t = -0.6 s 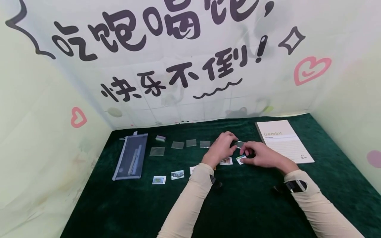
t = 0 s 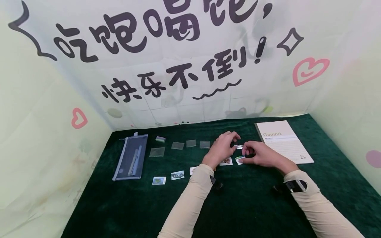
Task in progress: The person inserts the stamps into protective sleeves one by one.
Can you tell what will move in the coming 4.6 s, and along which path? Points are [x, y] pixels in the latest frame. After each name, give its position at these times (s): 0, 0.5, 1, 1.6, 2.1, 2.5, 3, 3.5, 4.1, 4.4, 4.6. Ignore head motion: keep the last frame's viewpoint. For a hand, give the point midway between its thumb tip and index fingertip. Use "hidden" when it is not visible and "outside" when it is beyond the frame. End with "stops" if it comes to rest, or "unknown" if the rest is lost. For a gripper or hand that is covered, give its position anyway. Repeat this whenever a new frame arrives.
white and green panda stamp: [240, 160] [235, 155] [230, 147] [232, 142] [232, 144] [232, 144] [231, 145] [231, 145] [229, 147] stops
clear plastic stamp sleeve: [238, 145] [230, 145] [221, 144] stops
left hand: [240, 144] [234, 144] [219, 144] [220, 146] stops
right hand: [243, 158] [237, 154] [234, 145] [237, 144] [236, 145] [237, 145] [237, 146] [236, 147] [235, 149] stops

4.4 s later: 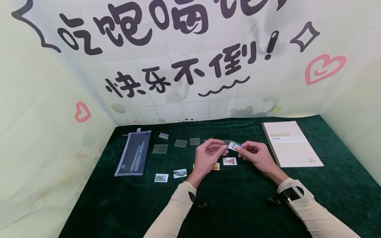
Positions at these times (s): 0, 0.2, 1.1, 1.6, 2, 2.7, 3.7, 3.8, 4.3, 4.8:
white and green panda stamp: [235, 147] [234, 147] [233, 149] [234, 149] [233, 151] [232, 151] [231, 153] stops
clear plastic stamp sleeve: [227, 145] [228, 146] [227, 148] [229, 149] [229, 151] stops

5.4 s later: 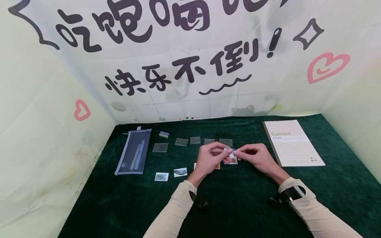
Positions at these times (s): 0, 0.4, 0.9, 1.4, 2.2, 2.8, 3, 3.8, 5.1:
white and green panda stamp: [230, 153] [230, 153] [233, 154] [234, 154] [250, 157] [249, 157] hidden hidden hidden
clear plastic stamp sleeve: [230, 153] [230, 153] [233, 153] [234, 153] [248, 157] [248, 157] hidden hidden hidden
white stamp with red picture: [231, 161] [231, 161] [231, 161] [231, 161] [231, 161] [231, 161] [231, 161] [234, 151] [233, 146]
clear plastic stamp sleeve: [226, 142] [226, 142] [226, 142] [226, 142] [226, 142] [228, 143] [228, 143] [225, 142] [220, 149]
left hand: [230, 150] [231, 151] [233, 151] [234, 151] [229, 141] [230, 142] [230, 141] [229, 141] [222, 149]
right hand: [237, 153] [237, 153] [239, 153] [239, 149] [252, 154] [247, 153] [238, 157] [235, 152] [236, 148]

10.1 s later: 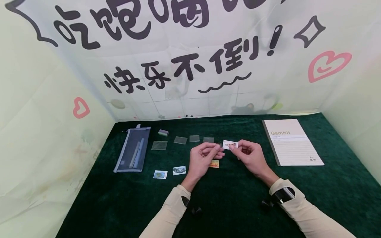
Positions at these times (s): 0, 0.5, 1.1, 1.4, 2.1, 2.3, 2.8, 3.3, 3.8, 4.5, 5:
white stamp with red picture: [230, 145] [229, 147] [229, 148] [228, 149] [224, 150] [223, 150] [221, 152] [221, 153] [221, 153] [221, 153] [223, 150]
left hand: [219, 146] [219, 146] [220, 147] [221, 149] [222, 150] [222, 150] [224, 151] [224, 152] [224, 152] [224, 153] [222, 149]

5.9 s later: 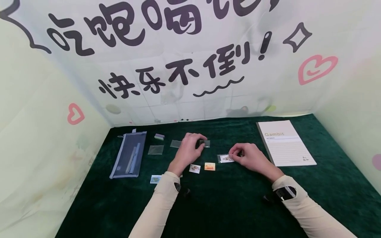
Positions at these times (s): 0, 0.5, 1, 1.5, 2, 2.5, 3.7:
orange stamp: [210, 167] [210, 167] [210, 167] [210, 167] [212, 158] [215, 153] [222, 151]
clear plastic stamp sleeve: [205, 143] [205, 143] [205, 145] [205, 144] [201, 144] [205, 151] [212, 155]
left hand: [207, 142] [207, 143] [207, 143] [207, 142] [206, 142] [207, 148] [214, 156]
right hand: [232, 156] [231, 156] [215, 164] [210, 168] [210, 158] [215, 152] [223, 152]

